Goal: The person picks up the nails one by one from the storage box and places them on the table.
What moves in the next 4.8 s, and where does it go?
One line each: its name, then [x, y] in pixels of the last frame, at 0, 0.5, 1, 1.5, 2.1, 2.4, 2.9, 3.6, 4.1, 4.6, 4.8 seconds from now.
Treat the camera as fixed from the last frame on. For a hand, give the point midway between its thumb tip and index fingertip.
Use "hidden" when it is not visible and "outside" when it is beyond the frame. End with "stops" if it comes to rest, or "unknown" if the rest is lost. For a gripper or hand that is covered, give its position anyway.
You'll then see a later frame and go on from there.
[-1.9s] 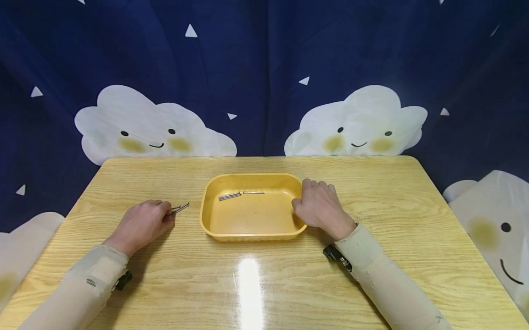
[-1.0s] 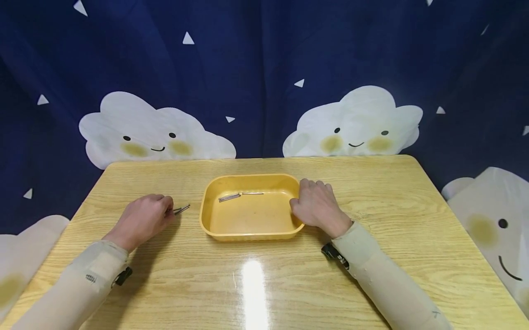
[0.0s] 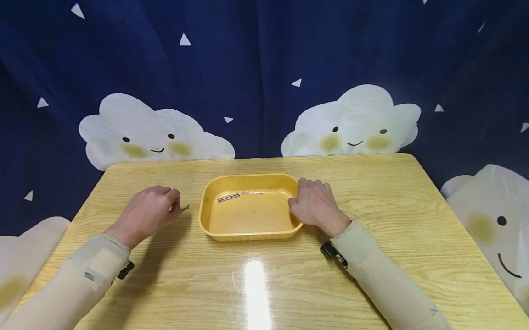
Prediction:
left hand: [177, 206] [181, 202] [185, 198] [193, 198] [204, 200] [212, 202] [219, 203] [231, 203] [232, 203] [228, 201] [226, 199]

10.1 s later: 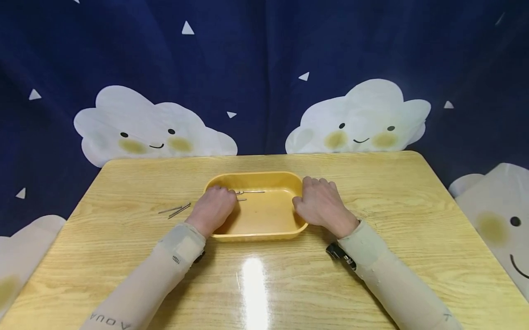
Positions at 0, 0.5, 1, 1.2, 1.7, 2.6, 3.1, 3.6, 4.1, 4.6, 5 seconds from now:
thin metal nail: [241, 200] [241, 201] [243, 198] [243, 197] [238, 193] [225, 187] [215, 186] [202, 187] [192, 188] [187, 193] [185, 198]
left hand: [228, 201] [228, 202] [236, 200] [236, 199] [228, 196] [213, 190] [204, 190] [189, 193] [181, 194] [176, 199] [176, 202]

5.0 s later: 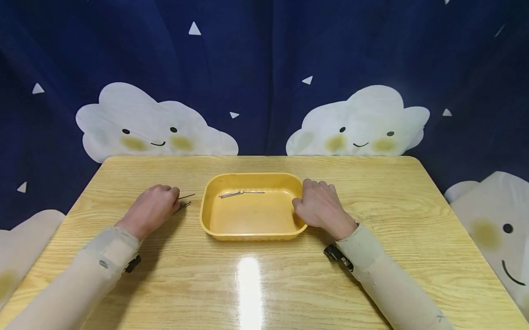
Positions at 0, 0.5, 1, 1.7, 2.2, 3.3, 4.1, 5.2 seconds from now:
left hand: [177, 201] [177, 202] [175, 202] [173, 203] [170, 203] [171, 196] [187, 189] [206, 188]

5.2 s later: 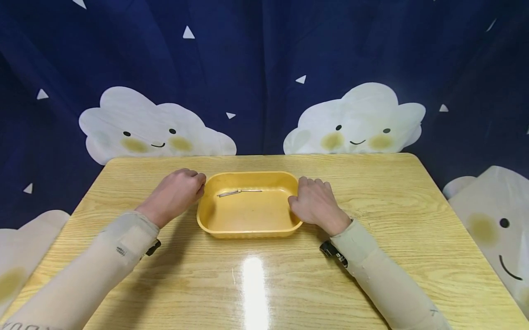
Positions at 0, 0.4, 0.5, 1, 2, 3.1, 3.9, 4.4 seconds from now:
left hand: [202, 187] [208, 188] [210, 188] [219, 191] [225, 194] stops

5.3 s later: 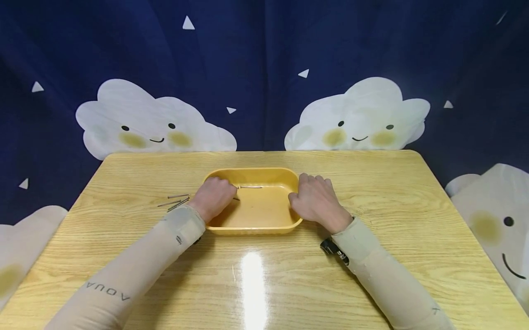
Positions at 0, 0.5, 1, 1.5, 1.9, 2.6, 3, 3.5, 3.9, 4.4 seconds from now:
thin metal nail: [236, 199] [236, 199] [234, 201] [233, 197] [228, 192] [219, 184] [206, 180] [193, 185] [185, 189] [185, 195]
left hand: [228, 194] [229, 194] [226, 196] [225, 191] [221, 190] [210, 183] [194, 182] [182, 187] [176, 193] [177, 199]

